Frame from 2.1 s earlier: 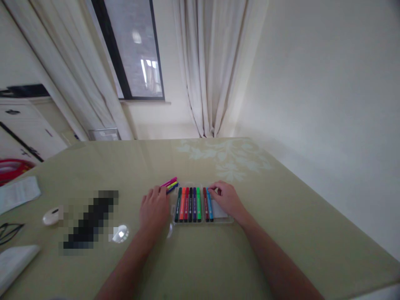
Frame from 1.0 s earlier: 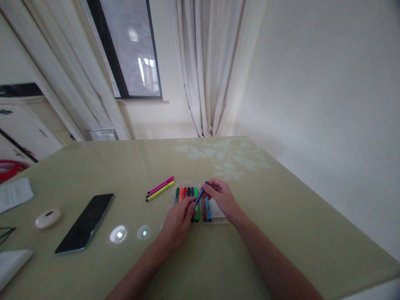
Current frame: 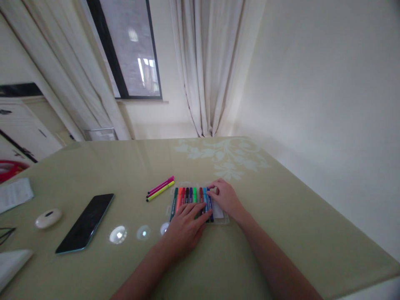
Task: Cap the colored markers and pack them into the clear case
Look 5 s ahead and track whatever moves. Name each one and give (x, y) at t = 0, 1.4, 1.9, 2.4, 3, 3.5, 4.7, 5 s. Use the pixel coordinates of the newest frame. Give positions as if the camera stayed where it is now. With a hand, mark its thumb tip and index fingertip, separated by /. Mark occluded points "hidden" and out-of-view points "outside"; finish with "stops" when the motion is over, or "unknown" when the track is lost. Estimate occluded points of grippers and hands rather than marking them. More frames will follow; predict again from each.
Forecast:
yellow marker: (161, 191) (164, 189) (203, 199) (216, 201) stops
dark magenta marker: (161, 187) (161, 187) (161, 187) (161, 187) (161, 187) (161, 187) (207, 193) (209, 193)
left hand: (201, 223)/(213, 212) (162, 192)/(164, 191) (201, 212)/(201, 193) (209, 219)/(207, 195) (215, 222)/(216, 203) (209, 213)/(210, 198) (203, 204)/(205, 197) (202, 206)/(206, 200)
right hand: (208, 191)/(207, 190) (204, 188)/(204, 193) (209, 178)/(204, 178) (209, 182)/(209, 182) (209, 189)/(208, 186) (212, 191)/(211, 194) (212, 183)/(211, 186) (214, 182)/(212, 185)

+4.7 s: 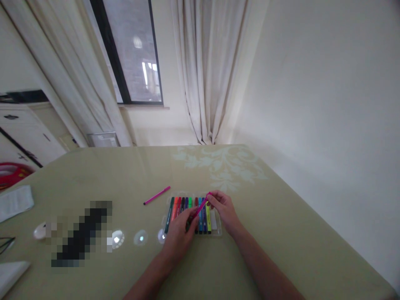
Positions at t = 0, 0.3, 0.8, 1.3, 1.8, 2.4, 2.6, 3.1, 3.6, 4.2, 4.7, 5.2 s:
dark magenta marker: (200, 208) (202, 208) (213, 215) stops
bright pink marker: (157, 196) (157, 196) (157, 196) (157, 196) (157, 196) (189, 197) (199, 203) (218, 210) (217, 216) stops
left hand: (197, 217)/(200, 209) (197, 218)/(200, 212) (205, 233)/(211, 218) (200, 233)/(214, 225) (166, 201)/(170, 194) (178, 202)/(182, 202) (191, 211)/(195, 211) (207, 236)/(216, 223) (201, 235)/(218, 227) (201, 236)/(218, 228) (201, 229)/(210, 217) (164, 202)/(163, 196)
right hand: (207, 196)/(207, 198) (208, 195)/(207, 196) (211, 196)/(209, 196) (210, 201)/(208, 200) (214, 195)/(212, 197) (207, 197)/(204, 197) (208, 194)/(206, 198) (217, 192)/(217, 192) (214, 200)/(213, 198) (214, 202)/(212, 200) (215, 200)/(212, 200) (217, 196)/(216, 200)

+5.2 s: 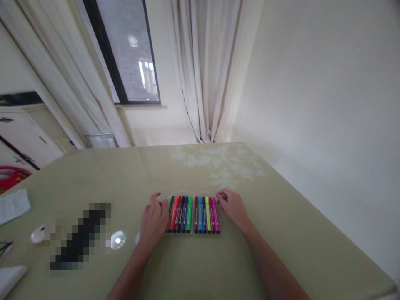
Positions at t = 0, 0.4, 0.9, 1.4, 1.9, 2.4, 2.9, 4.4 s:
dark magenta marker: (212, 215) (206, 209) hidden hidden hidden hidden hidden hidden
bright pink marker: (216, 215) (210, 208) hidden hidden hidden hidden hidden hidden
clear plastic marker case: (193, 215) (192, 210) (193, 206) (196, 205) (194, 207) (194, 207) (193, 206) (198, 205)
left hand: (164, 202)/(162, 195) (165, 198)/(169, 191) (193, 221)/(191, 197) (194, 219)/(193, 197) (192, 219)/(193, 197) (193, 219)/(194, 198) (192, 213)/(193, 196) (196, 214)/(198, 197)
right hand: (217, 195)/(216, 199) (213, 191)/(211, 194) (202, 201)/(199, 197) (198, 203)/(196, 208) (196, 208)/(190, 207) (195, 208)/(190, 211) (192, 211)/(187, 211) (194, 209)/(186, 202)

